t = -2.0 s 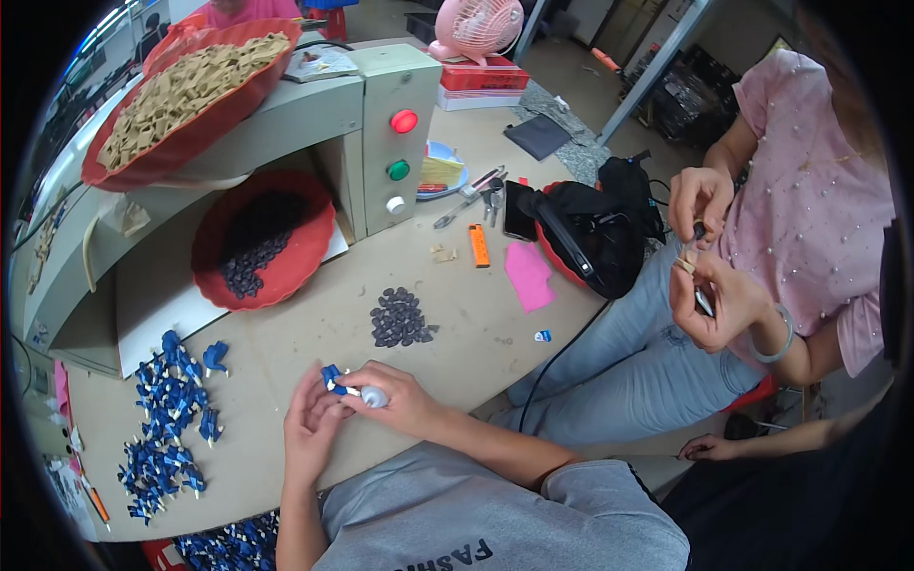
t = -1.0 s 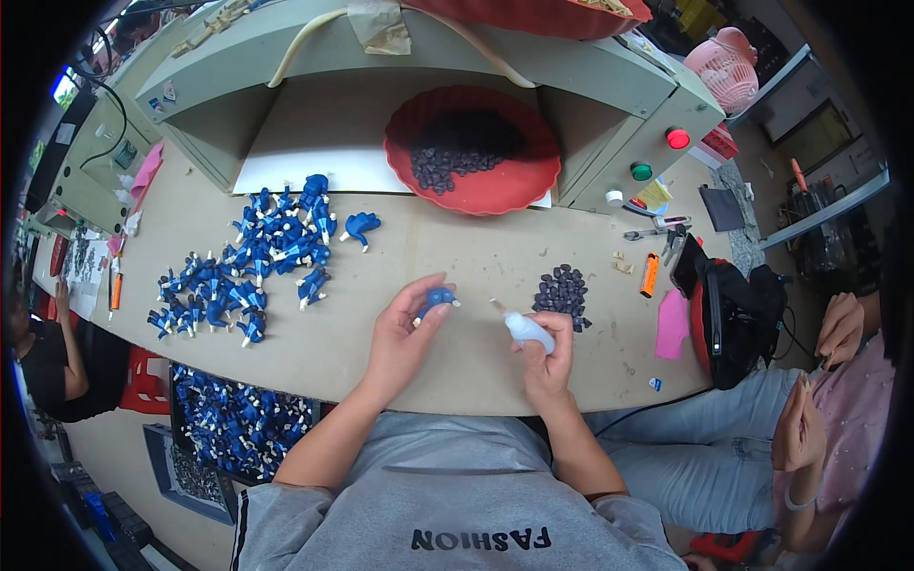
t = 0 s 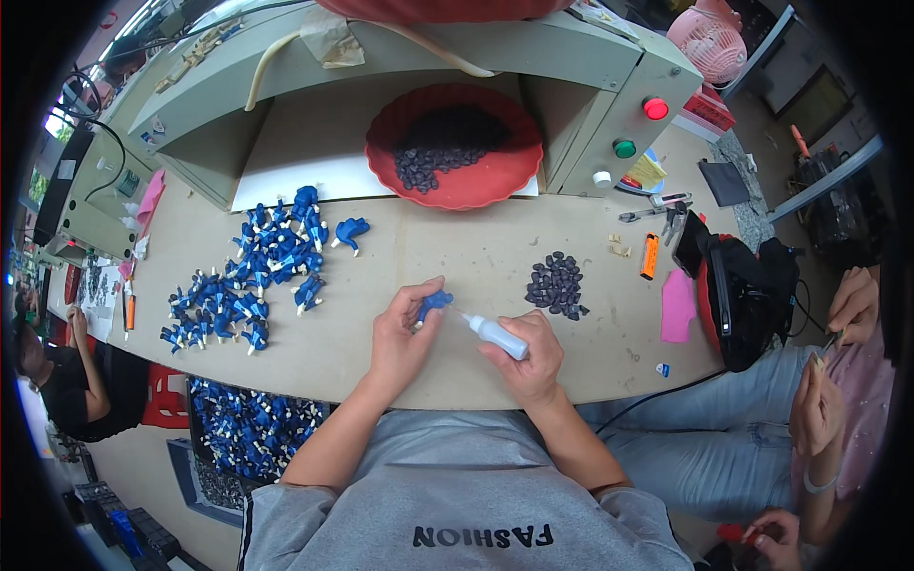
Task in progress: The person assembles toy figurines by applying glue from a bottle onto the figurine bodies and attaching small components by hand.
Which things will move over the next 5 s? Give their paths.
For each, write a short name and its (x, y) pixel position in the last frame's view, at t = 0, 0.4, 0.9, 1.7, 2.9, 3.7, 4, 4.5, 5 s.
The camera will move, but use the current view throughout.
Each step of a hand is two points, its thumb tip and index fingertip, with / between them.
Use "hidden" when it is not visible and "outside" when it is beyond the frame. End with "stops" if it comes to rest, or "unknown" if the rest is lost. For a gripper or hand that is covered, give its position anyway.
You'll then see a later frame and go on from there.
small glue bottle: (498, 337) (498, 335) (499, 338) (504, 332) (577, 319) (526, 352) (524, 353) (512, 362) (514, 368)
blue toy figurine: (433, 302) (435, 303) (433, 302) (433, 301) (431, 317) (454, 337) (453, 331) (460, 337) (466, 343)
small dark toy part: hidden hidden hidden hidden hidden (498, 334) (475, 340) stops
right hand: (471, 350)/(504, 323) (473, 348)/(504, 321) (474, 351)/(502, 323) (478, 343)/(509, 320) (557, 329)/(580, 317) (507, 340)/(509, 324) (491, 348)/(494, 339) (481, 344)/(488, 334) (484, 352)/(491, 334)

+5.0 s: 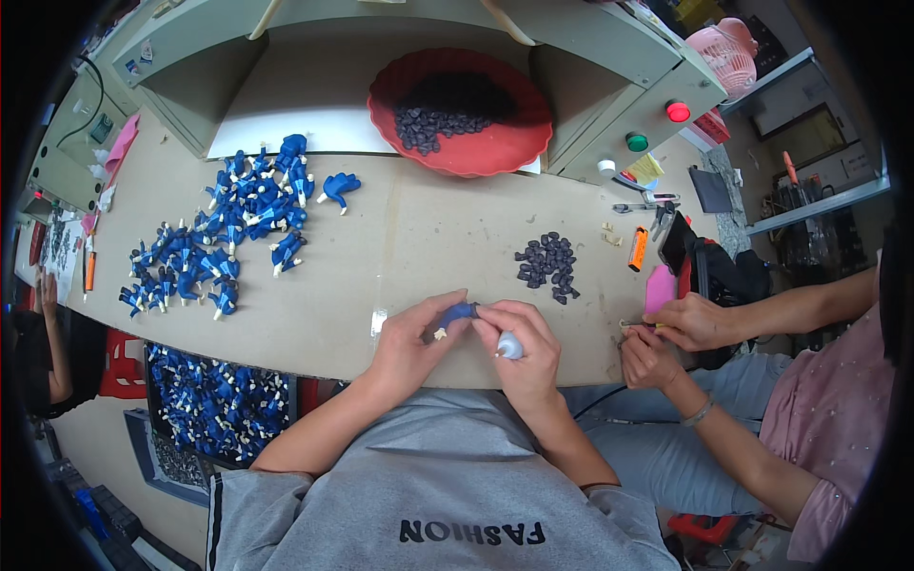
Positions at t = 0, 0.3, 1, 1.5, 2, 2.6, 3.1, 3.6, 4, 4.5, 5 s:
small glue bottle: (508, 345) (501, 352) (510, 227) (418, 122) (466, 204) (481, 321) (482, 322) (490, 317) (485, 321) (474, 320) (483, 323)
blue toy figurine: (456, 315) (459, 317) (388, 278) (383, 273) (396, 282) (427, 292) (427, 299) (431, 293) (433, 294) (421, 290) (434, 295)
left hand: (462, 326)/(460, 294) (465, 326)/(462, 295) (395, 291)/(397, 265) (383, 278)/(381, 257) (400, 292)/(400, 270) (432, 304)/(429, 276) (436, 312)/(432, 280) (435, 306)/(432, 276) (435, 305)/(432, 275) (429, 300)/(427, 274) (439, 305)/(437, 279)
right hand: (478, 327)/(487, 308) (481, 330)/(487, 304) (478, 221)/(479, 202) (445, 126)/(442, 124) (441, 204)/(443, 188) (455, 302)/(456, 281) (458, 306)/(459, 283) (460, 303)/(463, 285) (458, 304)/(460, 282) (447, 309)/(453, 277) (453, 307)/(460, 280)

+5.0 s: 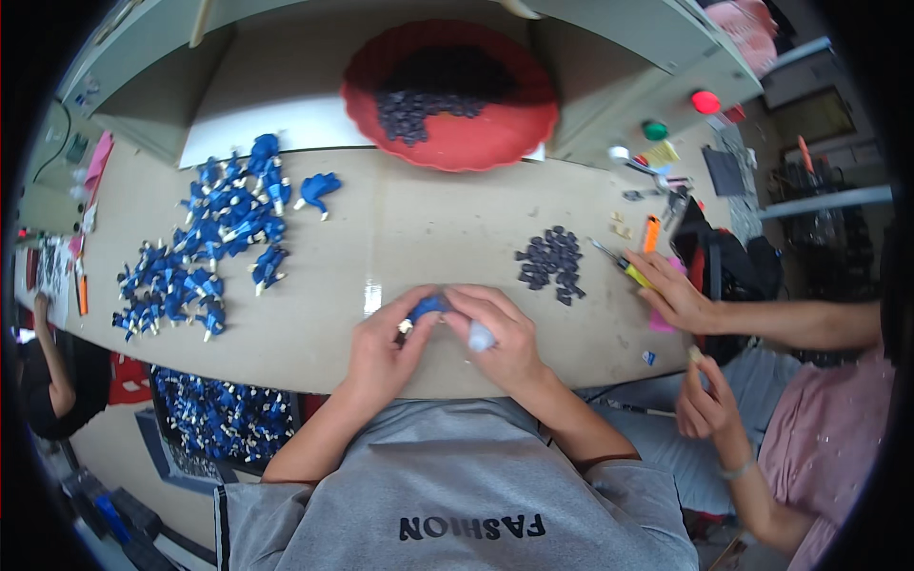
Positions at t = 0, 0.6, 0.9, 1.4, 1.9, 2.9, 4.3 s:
small glue bottle: (480, 337) (512, 328) (507, 325) (510, 319) (460, 315) (508, 314) (487, 332)
blue toy figurine: (426, 307) (374, 324) (236, 332) hidden hidden hidden hidden
blue toy figurine: hidden hidden hidden hidden (189, 323) (399, 289) (404, 290)
small dark toy part: (444, 303) (396, 313) (248, 319) hidden hidden hidden hidden
left hand: (432, 317)/(428, 289) (386, 334)/(373, 305) (240, 333)/(223, 319) (171, 314)/(153, 288) (202, 324)/(182, 296) (411, 299)/(399, 272) (410, 303)/(401, 281)
right hand: (447, 319)/(453, 291) (475, 318)/(469, 294) (476, 314)/(468, 292) (480, 310)/(473, 288) (445, 327)/(455, 295) (486, 321)/(506, 298) (451, 348)/(488, 315)

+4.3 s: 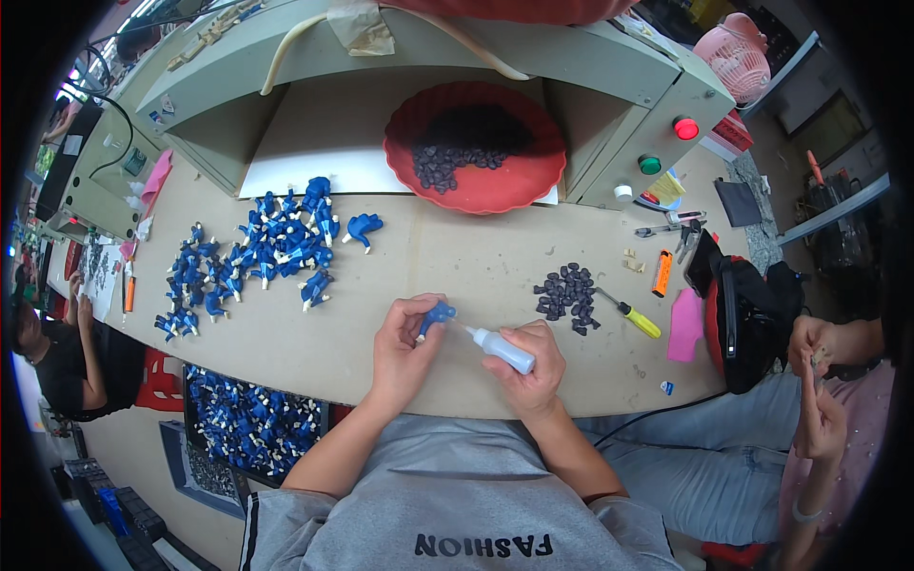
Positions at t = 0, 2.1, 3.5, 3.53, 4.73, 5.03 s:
small glue bottle: (504, 350) (509, 346) (548, 293) (542, 303) (525, 349) (514, 359)
blue toy figurine: (436, 315) (433, 314) (446, 332) (446, 331) (461, 338) (464, 338)
small dark toy part: hidden hidden (511, 292) (503, 301) (479, 336) (482, 331)
left hand: (440, 327)/(433, 306) (441, 324)/(432, 304) (450, 342)/(443, 320) (451, 342)/(444, 320) (458, 350)/(457, 323) (462, 352)/(459, 320)
right hand: (472, 364)/(505, 334) (480, 354)/(509, 332) (515, 300)/(524, 297) (507, 308)/(514, 306) (481, 347)/(489, 343) (483, 347)/(488, 325)

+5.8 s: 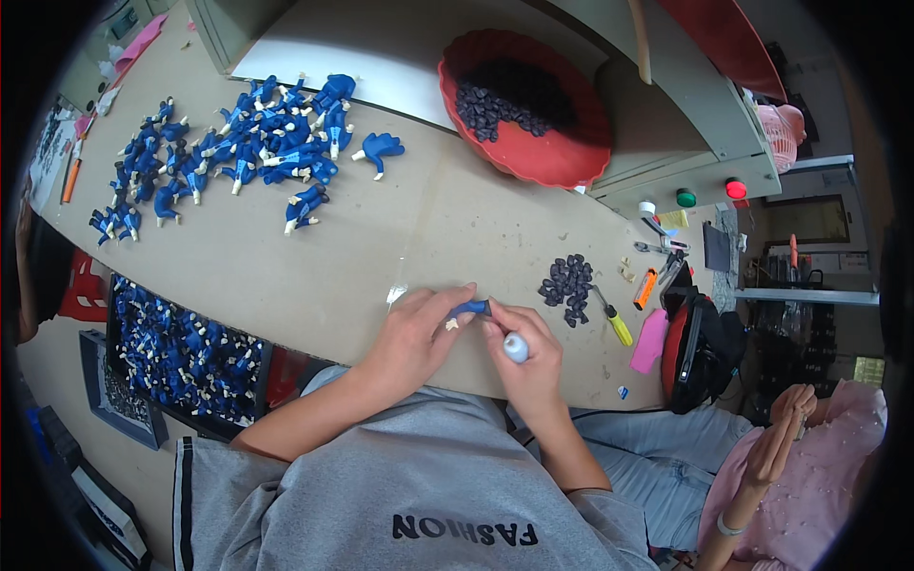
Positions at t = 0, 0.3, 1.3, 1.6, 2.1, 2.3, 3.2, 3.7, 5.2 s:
small glue bottle: (516, 347) (510, 352) (565, 136) (534, 115) (518, 289) (502, 313) (502, 347) (507, 346) (497, 327)
blue toy figurine: (468, 310) (469, 314) (422, 259) (425, 258) (439, 278) (442, 287) (455, 303) (457, 306) (449, 297)
small dark toy part: hidden hidden hidden hidden (475, 268) (468, 285) (476, 302) (481, 304) hidden
left hand: (464, 319)/(471, 288) (464, 324)/(472, 293) (426, 270)/(425, 242) (426, 270)/(427, 241) (438, 288)/(439, 265) (443, 295)/(445, 273) (458, 314)/(460, 288) (459, 320)/(463, 289) (451, 296)/(452, 293)
right hand: (487, 328)/(496, 302) (487, 334)/(494, 306) (551, 138)/(558, 128) (526, 123)/(535, 117) (485, 280)/(488, 260) (484, 298)/(490, 279) (488, 326)/(499, 305) (490, 326)/(500, 306) (474, 313)/(485, 291)

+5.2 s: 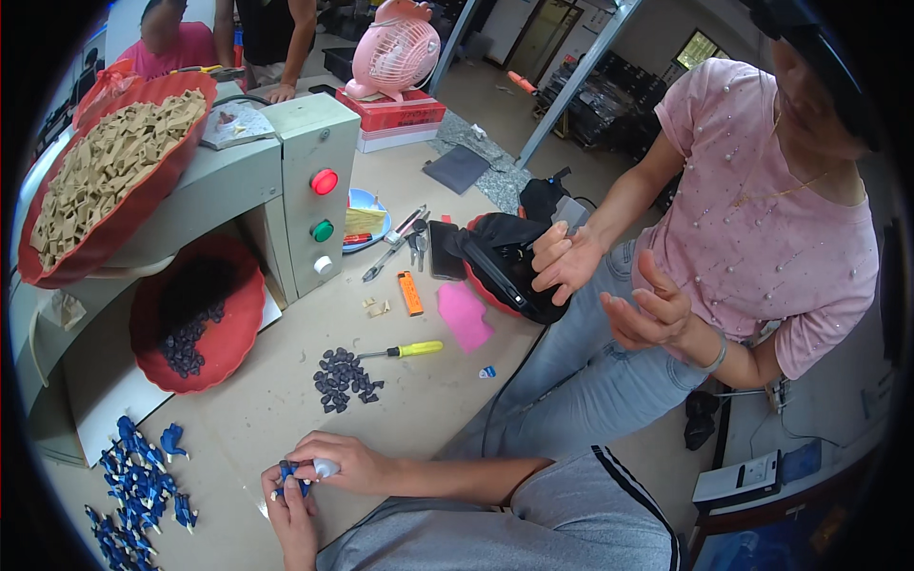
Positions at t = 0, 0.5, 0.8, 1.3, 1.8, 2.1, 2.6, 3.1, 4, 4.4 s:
small glue bottle: (326, 467) (322, 472) (324, 465) (326, 468) (325, 466) (324, 458) (341, 445) stops
blue toy figurine: (290, 477) (288, 480) (288, 472) (288, 473) (288, 473) (275, 475) (209, 516) hidden hidden hidden
left hand: (288, 477)/(290, 470) (286, 483)/(291, 481) (288, 472)/(290, 471) (290, 474)/(293, 470) (289, 473)/(290, 471) (282, 475)/(271, 467) (216, 517)/(198, 508) (185, 543)/(146, 531) outside (201, 520)/(179, 517)
right hand: (303, 476)/(292, 458) (303, 479)/(294, 462) (303, 470)/(295, 452) (305, 473)/(295, 454) (304, 471)/(292, 454) (303, 464)/(290, 442) (313, 454)/(300, 438) stops

